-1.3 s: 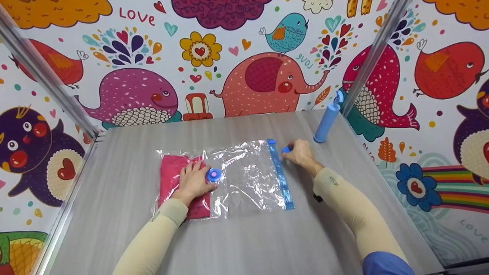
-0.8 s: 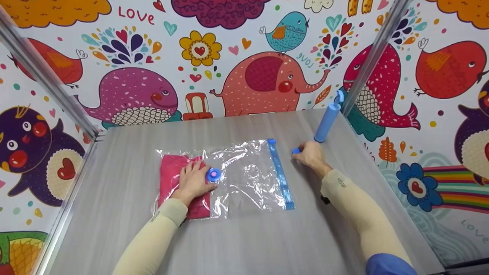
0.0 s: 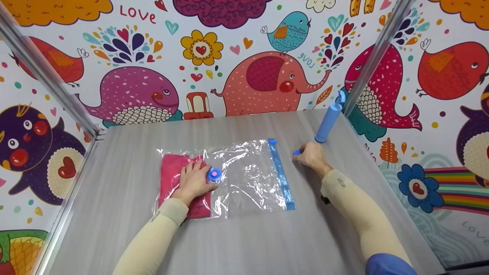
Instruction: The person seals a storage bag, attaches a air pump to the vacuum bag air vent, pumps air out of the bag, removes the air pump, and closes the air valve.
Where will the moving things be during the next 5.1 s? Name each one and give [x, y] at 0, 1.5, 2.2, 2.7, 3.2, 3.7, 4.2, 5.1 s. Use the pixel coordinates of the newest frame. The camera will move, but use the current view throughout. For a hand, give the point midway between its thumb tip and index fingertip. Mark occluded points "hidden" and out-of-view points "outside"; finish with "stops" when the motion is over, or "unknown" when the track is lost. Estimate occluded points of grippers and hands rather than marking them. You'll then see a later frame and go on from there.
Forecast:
blue hand air pump: [329, 121] [329, 121] [329, 121] [329, 121] [328, 122] [330, 121] [328, 122] [315, 120]
right hand: [295, 158] [321, 141] [333, 120] [334, 113] [334, 113] [336, 116] [332, 117] [318, 113]

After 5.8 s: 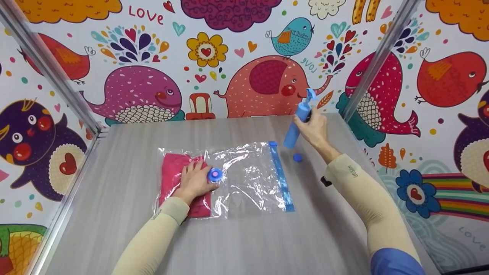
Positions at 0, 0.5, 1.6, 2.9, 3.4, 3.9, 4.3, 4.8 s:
blue hand air pump: [298, 124] [284, 125] [256, 137] [225, 153] [218, 157] stops
right hand: [299, 116] [284, 118] [254, 131] [224, 149] [218, 152] stops

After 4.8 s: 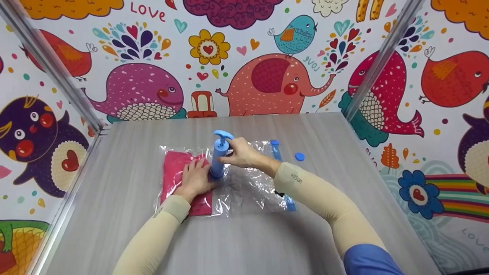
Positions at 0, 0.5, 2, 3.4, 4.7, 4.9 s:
left hand: [214, 177] [213, 177] [218, 161] stops

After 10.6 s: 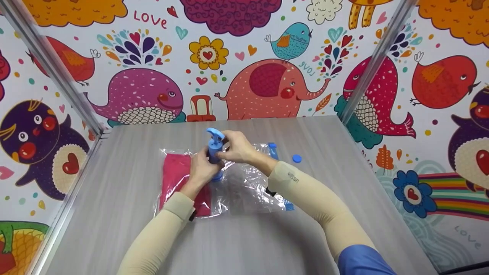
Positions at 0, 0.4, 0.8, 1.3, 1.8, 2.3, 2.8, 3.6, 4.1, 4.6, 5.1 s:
right hand: [216, 150] [214, 150] [215, 151] [212, 138] [209, 138] [213, 138] [214, 146] [210, 144] [210, 144] [212, 137] [210, 122]

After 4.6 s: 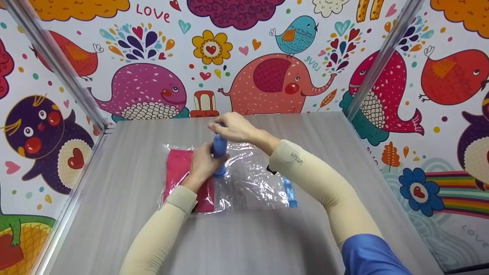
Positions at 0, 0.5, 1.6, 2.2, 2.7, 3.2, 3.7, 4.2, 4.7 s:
right hand: [215, 133] [214, 118] [215, 99] [214, 107] [215, 124] [212, 134] [213, 142] [214, 139] [216, 117]

